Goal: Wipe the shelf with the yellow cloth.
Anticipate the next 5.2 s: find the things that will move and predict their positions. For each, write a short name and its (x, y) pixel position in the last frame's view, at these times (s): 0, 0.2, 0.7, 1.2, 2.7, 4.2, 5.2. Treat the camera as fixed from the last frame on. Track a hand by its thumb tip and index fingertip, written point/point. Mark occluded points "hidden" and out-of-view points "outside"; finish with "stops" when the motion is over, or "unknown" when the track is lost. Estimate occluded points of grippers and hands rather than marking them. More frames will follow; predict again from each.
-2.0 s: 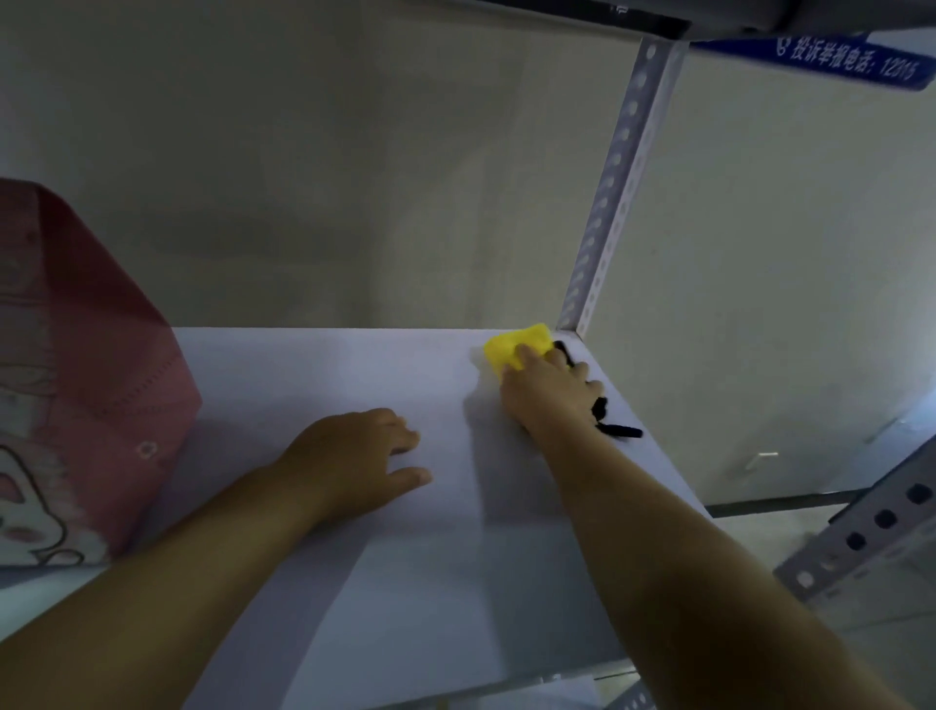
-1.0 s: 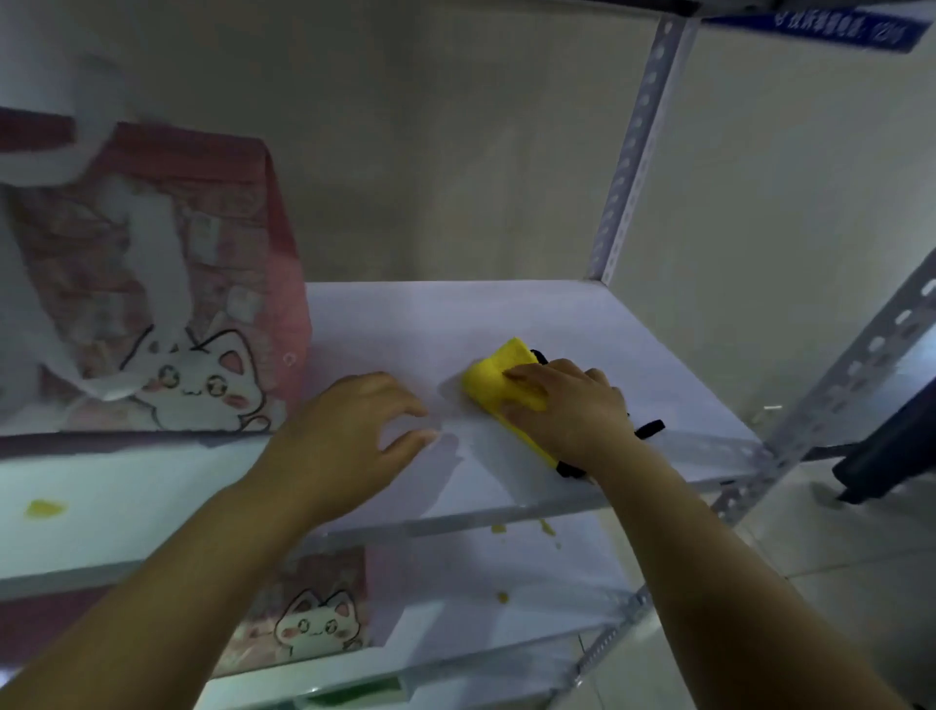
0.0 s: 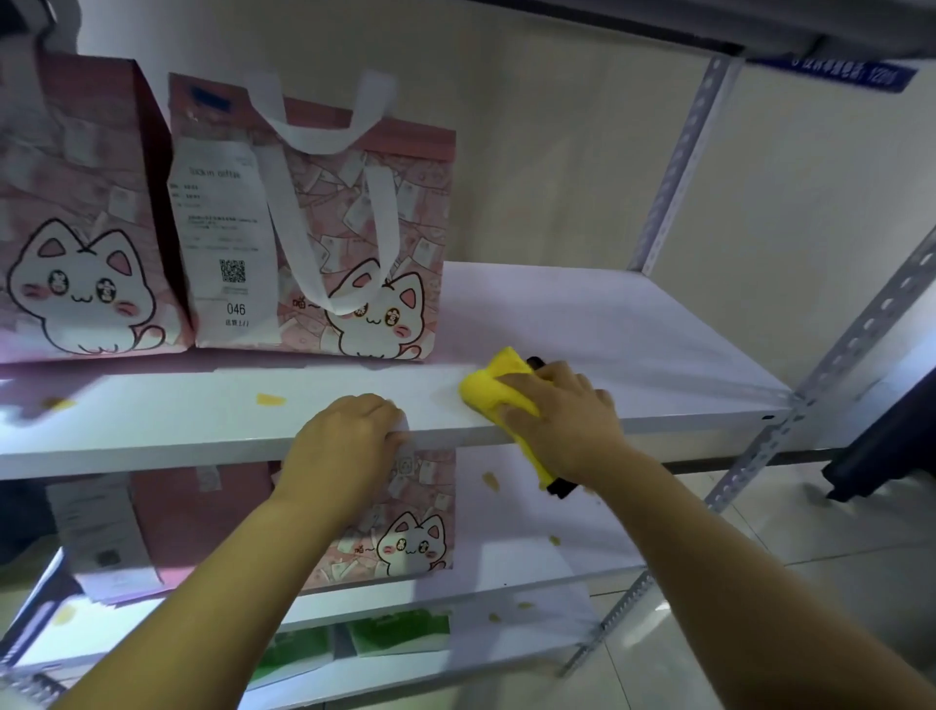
yellow cloth with black trim: (509, 401) (551, 385) (459, 397) (434, 399) (27, 406) (289, 588) (624, 616)
left hand: (390, 442)/(387, 442) (389, 450)/(387, 444) (390, 433)/(388, 433) (227, 449)/(224, 437) outside (144, 528)/(157, 511) (623, 601)/(602, 560)
right hand: (505, 401)/(499, 371) (539, 383)/(542, 361) (446, 407)/(452, 391) (412, 410)/(432, 390) outside/(42, 386) (274, 548)/(324, 502) (618, 642)/(619, 548)

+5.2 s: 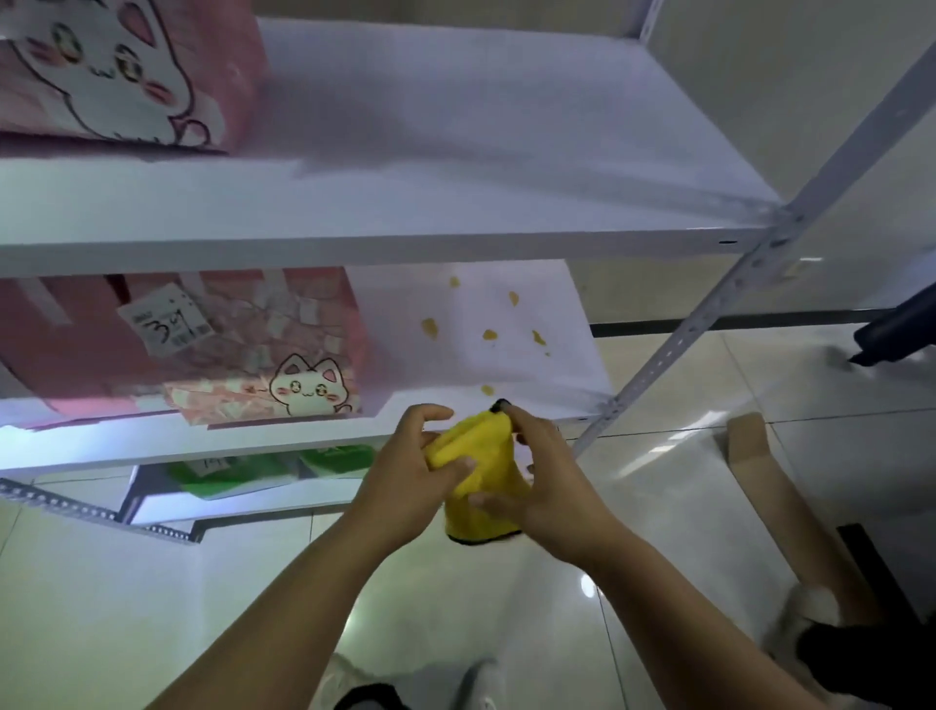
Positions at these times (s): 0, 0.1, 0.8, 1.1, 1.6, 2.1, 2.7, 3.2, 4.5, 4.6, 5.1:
yellow cloth with black trim: (480, 471) (489, 464) (553, 407) (494, 381) (530, 382) (521, 384) (534, 328) (495, 318) (471, 313) (479, 295) (419, 301)
left hand: (479, 456)/(463, 413) (485, 470)/(483, 424) (451, 414)/(448, 393) (434, 418)/(430, 397) (435, 419)/(432, 401) (444, 414)/(430, 410) (447, 398)/(431, 412) (448, 398)/(428, 398) (451, 386)/(429, 392) (449, 387)/(429, 389) (444, 387)/(428, 383)
right hand: (467, 496)/(499, 401) (481, 491)/(522, 384) (547, 374)/(559, 357) (481, 411)/(479, 383) (508, 384)/(518, 362) (505, 398)/(513, 370) (521, 329)/(528, 318) (491, 328)/(481, 304) (476, 324)/(459, 301) (484, 304)/(469, 282) (420, 310)/(406, 291)

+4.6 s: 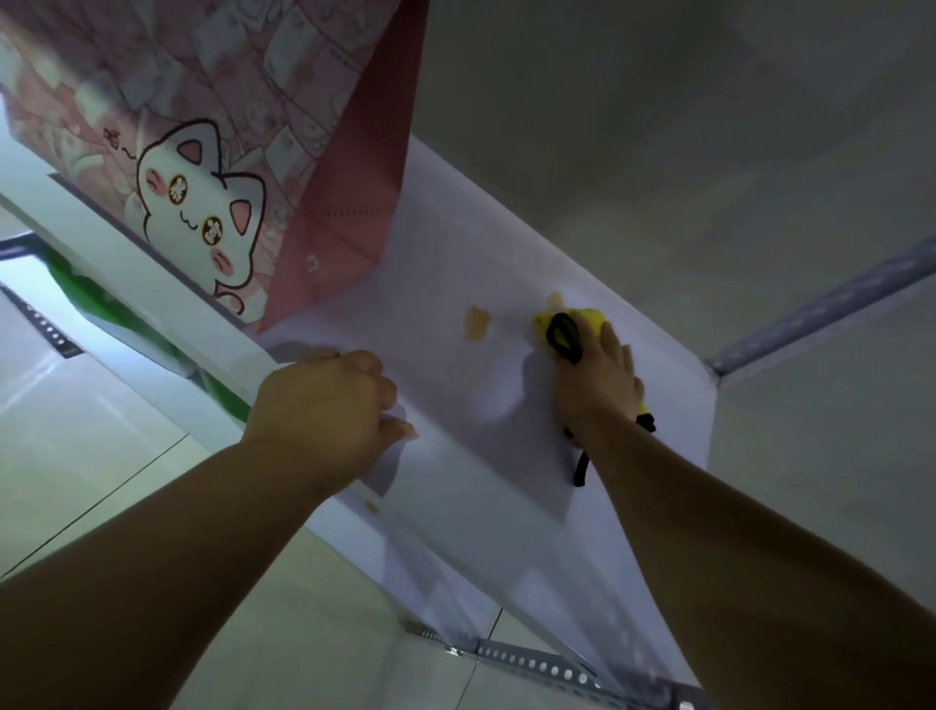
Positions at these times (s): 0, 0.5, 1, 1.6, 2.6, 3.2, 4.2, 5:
yellow cloth with black trim: (576, 340) (494, 280) (526, 320) (534, 375) (82, 619) outside outside outside
left hand: (425, 419)/(398, 397) (418, 412)/(404, 388) (384, 452)/(372, 412) (358, 458)/(341, 424) outside unknown
right hand: (573, 357)/(577, 314) (484, 290)/(488, 256) (524, 338)/(526, 293) (513, 397)/(532, 347) (102, 617)/(39, 514) outside outside outside

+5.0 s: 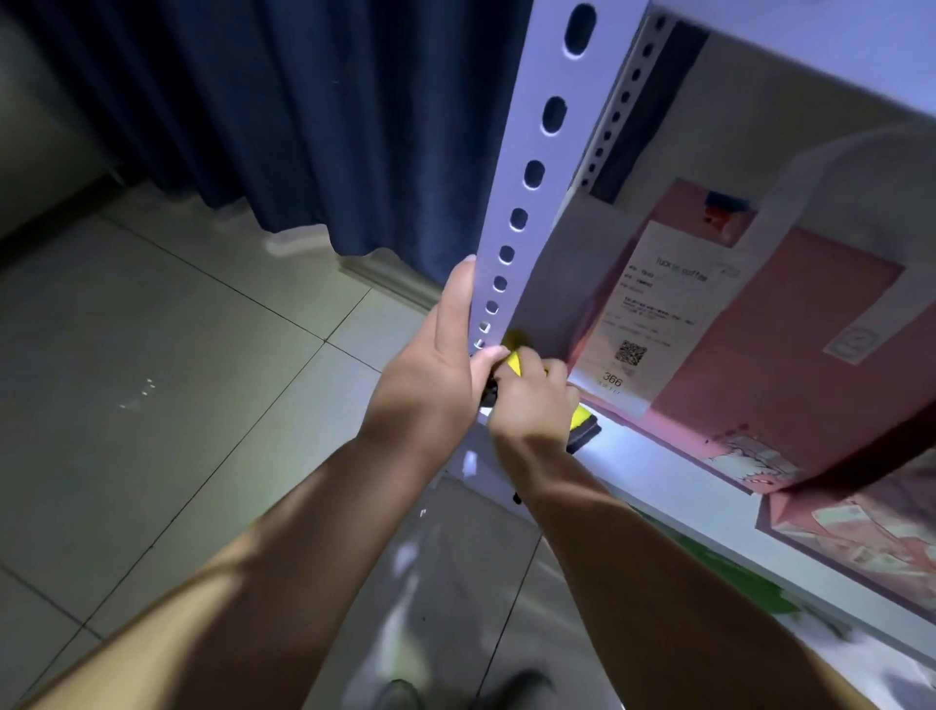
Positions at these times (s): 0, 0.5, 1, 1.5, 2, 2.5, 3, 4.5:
yellow cloth with black trim: (556, 407) (548, 404) (527, 456) (632, 644) outside outside outside (855, 667)
left hand: (501, 340)/(470, 253) (496, 343)/(480, 270) (482, 389)/(469, 326) (511, 586)/(511, 543) outside outside outside (791, 645)/(782, 622)
right hand: (506, 384)/(499, 365) (505, 391)/(497, 373) (533, 473)/(516, 440) (643, 662)/(610, 596) outside outside outside (844, 668)/(829, 636)

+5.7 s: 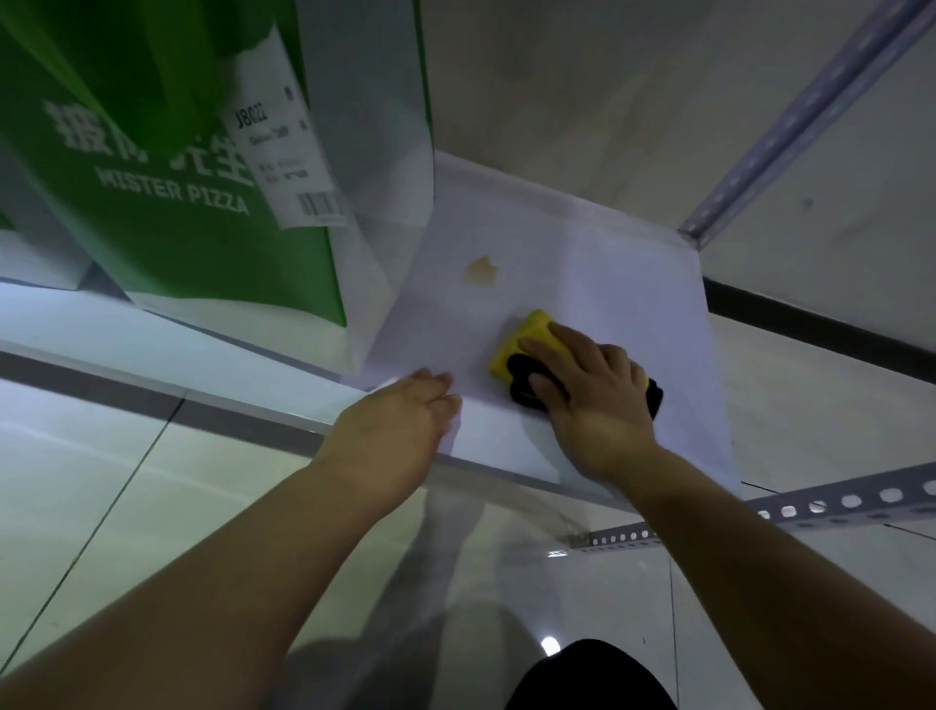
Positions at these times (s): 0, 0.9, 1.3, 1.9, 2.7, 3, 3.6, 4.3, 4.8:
yellow cloth with black trim: (535, 363) (471, 267) (517, 277) (518, 384) (575, 403) stops
green Mister Pizza bag with J8022 label: (219, 183) (219, 183) (219, 183) (219, 183) (221, 112) (330, 119) (502, 145) stops
left hand: (414, 459)/(445, 416) (422, 421)/(457, 382) (419, 432)/(448, 416) (386, 447)/(387, 433) (135, 273)/(11, 190) (243, 276)/(193, 211) (412, 285)/(347, 168) (173, 368)/(121, 291) outside
right hand: (534, 374)/(524, 340) (457, 275)/(459, 251) (500, 281)/(504, 259) (518, 402)/(507, 377) (373, 277)/(381, 269) (452, 262)/(452, 241) (552, 303)/(601, 241) (383, 348)/(376, 312) (64, 314)/(80, 272)

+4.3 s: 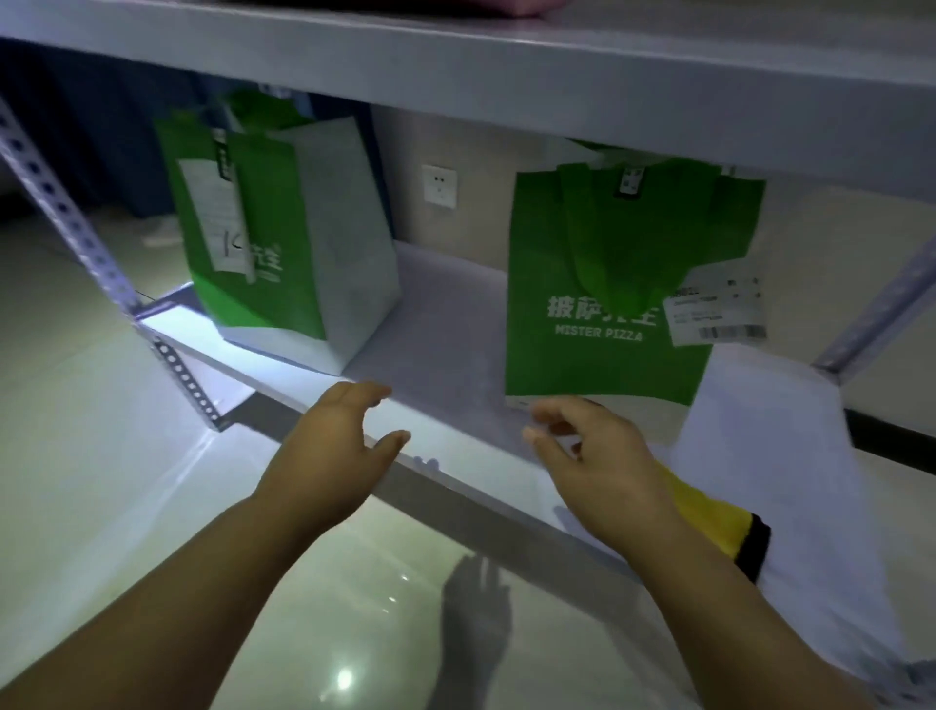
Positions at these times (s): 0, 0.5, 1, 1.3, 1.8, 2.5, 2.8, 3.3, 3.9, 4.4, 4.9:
yellow cloth with black trim: (711, 527) (711, 527) (711, 527) (711, 527) (711, 527) (681, 503) (682, 505) (571, 500) (308, 414) (278, 346) (285, 305)
green Mister Pizza bag with receipt marked 14: (278, 242) (278, 242) (278, 237) (353, 235) (403, 238) (393, 267) stops
left hand: (407, 422)/(388, 377) (265, 390)/(251, 359) (244, 323)/(211, 281) (288, 329)/(268, 316) (304, 333)/(287, 299) (473, 427)/(479, 400) (511, 448)/(517, 419) (411, 440)/(413, 415) (166, 362)/(166, 345) (147, 341)/(154, 325) (146, 339)/(171, 318)
right hand: (529, 426)/(525, 403) (352, 388)/(360, 365) (287, 360)/(326, 301) (348, 356)/(386, 308) (401, 360)/(437, 331) (608, 454)/(630, 430) (596, 487)/(642, 454) (496, 495)/(535, 453) (199, 400)/(249, 363) (167, 324)/(208, 298) (205, 295)/(217, 270)

